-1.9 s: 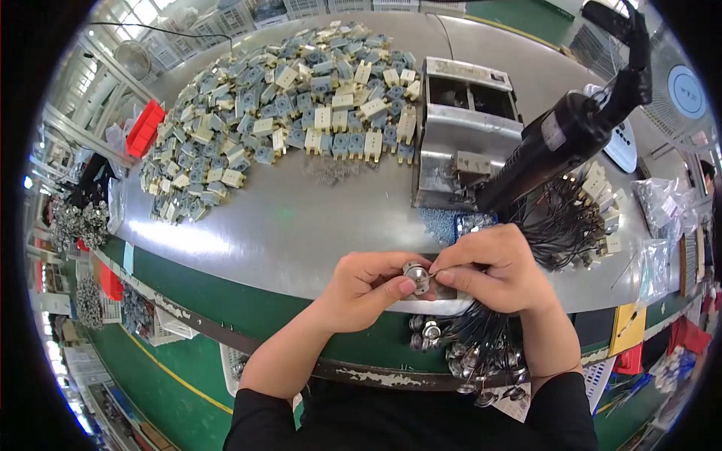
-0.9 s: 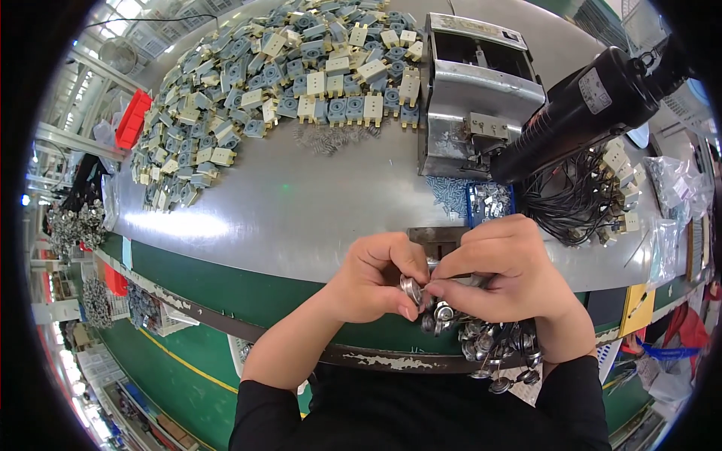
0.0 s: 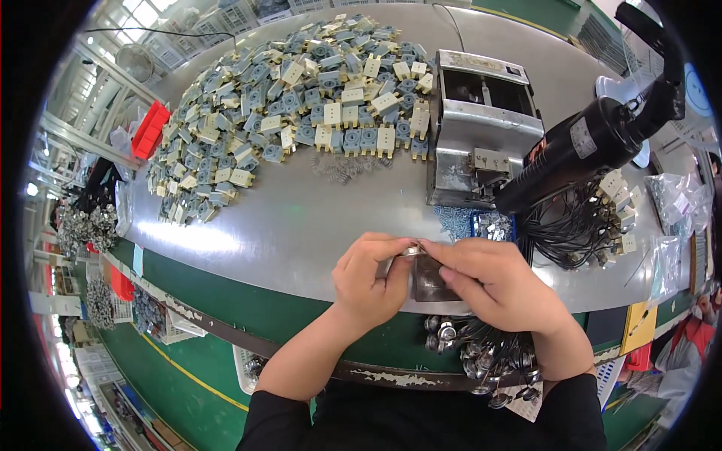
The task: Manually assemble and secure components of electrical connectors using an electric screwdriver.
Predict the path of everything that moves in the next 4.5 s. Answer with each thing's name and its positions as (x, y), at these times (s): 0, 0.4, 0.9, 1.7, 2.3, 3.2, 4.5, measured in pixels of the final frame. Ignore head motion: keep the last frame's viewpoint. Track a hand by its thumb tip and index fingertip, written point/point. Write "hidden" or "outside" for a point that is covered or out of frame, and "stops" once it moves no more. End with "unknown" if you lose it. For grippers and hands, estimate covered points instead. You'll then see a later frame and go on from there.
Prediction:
round metal cap with black wire: (412, 250) (418, 282) (424, 267) (544, 232) (424, 261) (608, 264) (515, 282)
grey and cream connector block: (241, 177) (241, 177) (241, 177) (236, 177) (316, 217) (430, 261) (446, 280)
left hand: (405, 249)/(404, 239) (411, 279)/(438, 296) (425, 270)/(433, 263) (246, 201)/(246, 181) (321, 228)/(315, 204) (434, 284)/(431, 239) (373, 176)/(372, 167)
right hand: (445, 278)/(422, 240) (460, 287)/(436, 270) (462, 277)/(432, 252) (503, 242)/(500, 227) (494, 241)/(492, 234) (535, 236)/(534, 235) (517, 258)/(508, 251)

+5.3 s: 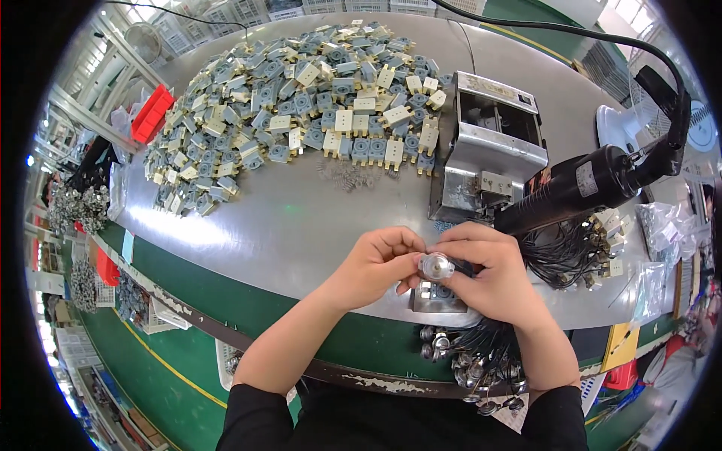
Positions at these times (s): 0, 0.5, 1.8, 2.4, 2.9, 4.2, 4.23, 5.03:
round metal cap with black wire: (435, 266) (428, 287) (429, 285) (526, 312) (519, 271) (454, 284) (454, 284) (448, 292)
left hand: (420, 256)/(425, 256) (419, 265)/(421, 267) (407, 252)/(401, 237) (414, 264)/(421, 241) (442, 302)/(448, 288) (442, 305)/(440, 286) (442, 305)/(440, 285) (446, 305)/(444, 280)
right hand: (440, 273)/(435, 253) (448, 293)/(442, 271) (446, 279)/(448, 261) (540, 319)/(530, 307) (536, 287)/(519, 276) (482, 299)/(480, 284) (482, 299)/(480, 284) (476, 291)/(472, 282)

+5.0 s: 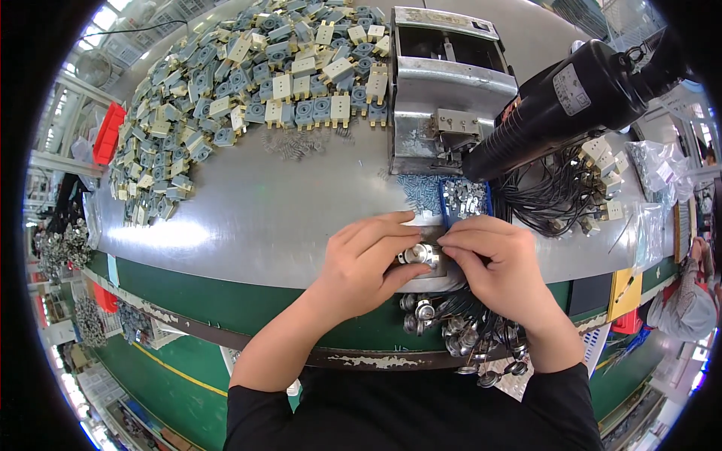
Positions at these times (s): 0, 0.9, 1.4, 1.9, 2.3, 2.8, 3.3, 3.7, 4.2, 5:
black electric screwdriver: (551, 110) (551, 110) (551, 110) (551, 110) (551, 110) (551, 110) (555, 90) (563, 60) (549, 50) (542, 216)
left hand: (422, 269)/(413, 241) (424, 269)/(426, 243) (425, 268)/(427, 241) (427, 268)/(416, 246) (426, 269)/(417, 244) (421, 268)/(429, 243) stops
right hand: (453, 250)/(446, 241) (457, 247)/(444, 241) (457, 231)/(449, 224) (447, 252)/(437, 240) (441, 247)/(432, 231) (466, 238)/(475, 212) (643, 109)/(503, 39) (650, 78)/(537, 7) (631, 71)/(511, 14) (646, 293)/(511, 88)

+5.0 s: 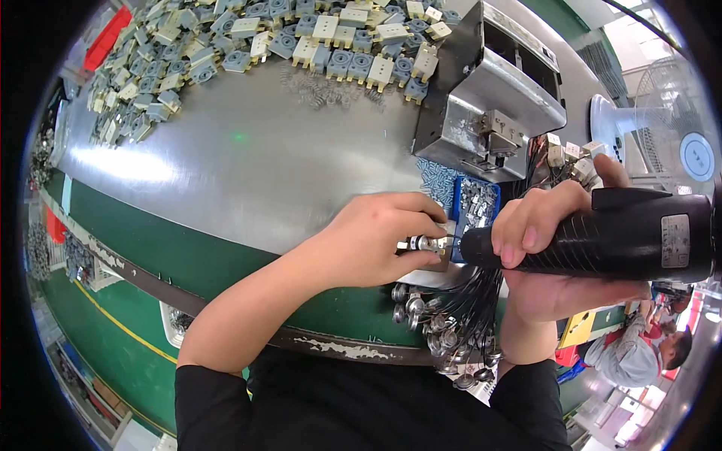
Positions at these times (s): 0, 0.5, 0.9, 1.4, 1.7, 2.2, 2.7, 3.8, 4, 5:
black electric screwdriver: (592, 238) (584, 240) (581, 255) (568, 264) (638, 193) (621, 139) (620, 131) (567, 216) (567, 242) (587, 230)
right hand: (655, 315)/(593, 125) (642, 319)/(591, 135) (624, 350)/(574, 181) (602, 363)/(560, 200) (690, 276)/(663, 114) (682, 194)/(625, 83) (677, 185)/(613, 77) (640, 308)/(550, 104) (619, 350)/(556, 134) (654, 330)/(593, 93)

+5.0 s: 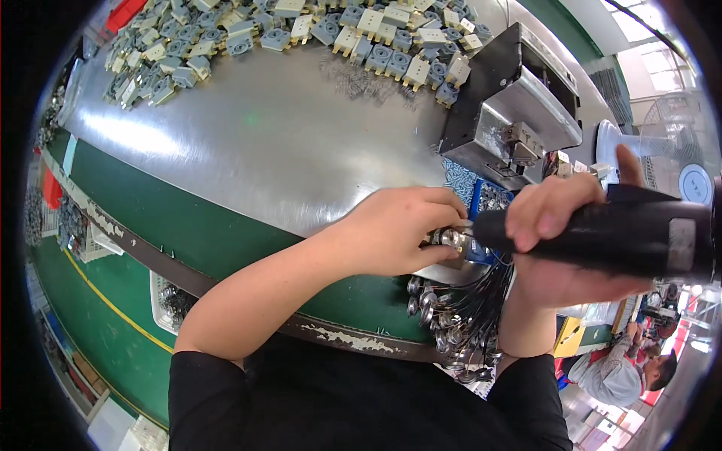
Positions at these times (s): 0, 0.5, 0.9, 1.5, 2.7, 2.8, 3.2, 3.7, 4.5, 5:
round metal cap with black wire: (448, 237) (445, 259) (446, 254) (481, 256) hidden hidden hidden hidden hidden hidden
grey and cream connector block: hidden (434, 263) (436, 259) (475, 260) hidden hidden hidden hidden hidden hidden
black electric screwdriver: (598, 233) (582, 177) (615, 175) stops
round metal cap with black wire: hidden hidden hidden hidden (415, 225) (409, 221) (436, 228) (454, 248) (447, 249) (442, 209)
left hand: (448, 256)/(453, 230) (442, 270)/(455, 255) (438, 269)/(447, 253) (450, 280)/(451, 235) (421, 235)/(414, 229) (420, 229)/(413, 223) (434, 233)/(443, 226) (449, 254)/(465, 240) (449, 253)/(450, 248) (441, 218)/(445, 206)
right hand: (656, 315)/(614, 120) (614, 228)/(576, 131) (477, 278)/(487, 234) (492, 251)/(512, 238) (448, 252)/(448, 234) (447, 248)/(449, 235) (471, 247)/(471, 240) (480, 247)/(483, 246) (471, 232)/(471, 212) (473, 243)/(461, 206)

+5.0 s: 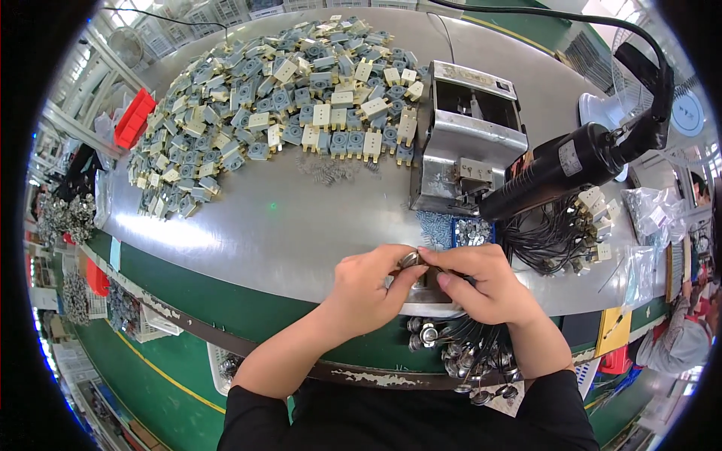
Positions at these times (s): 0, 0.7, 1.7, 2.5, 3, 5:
round metal cap with black wire: (410, 259) (529, 265) (423, 266) (505, 271) (562, 273) (486, 262)
grey and cream connector block: hidden hidden (339, 246) (403, 278) (417, 273) (429, 279)
left hand: (413, 266)/(414, 255) (236, 189)/(231, 170) (329, 242)/(346, 225) (403, 290)/(401, 260) (417, 287)/(431, 262) (386, 240)/(396, 234)
right hand: (445, 280)/(421, 253) (484, 267)/(482, 245) (480, 257)/(478, 251) (494, 250)/(493, 244) (497, 256)/(494, 251) (501, 274)/(485, 277)

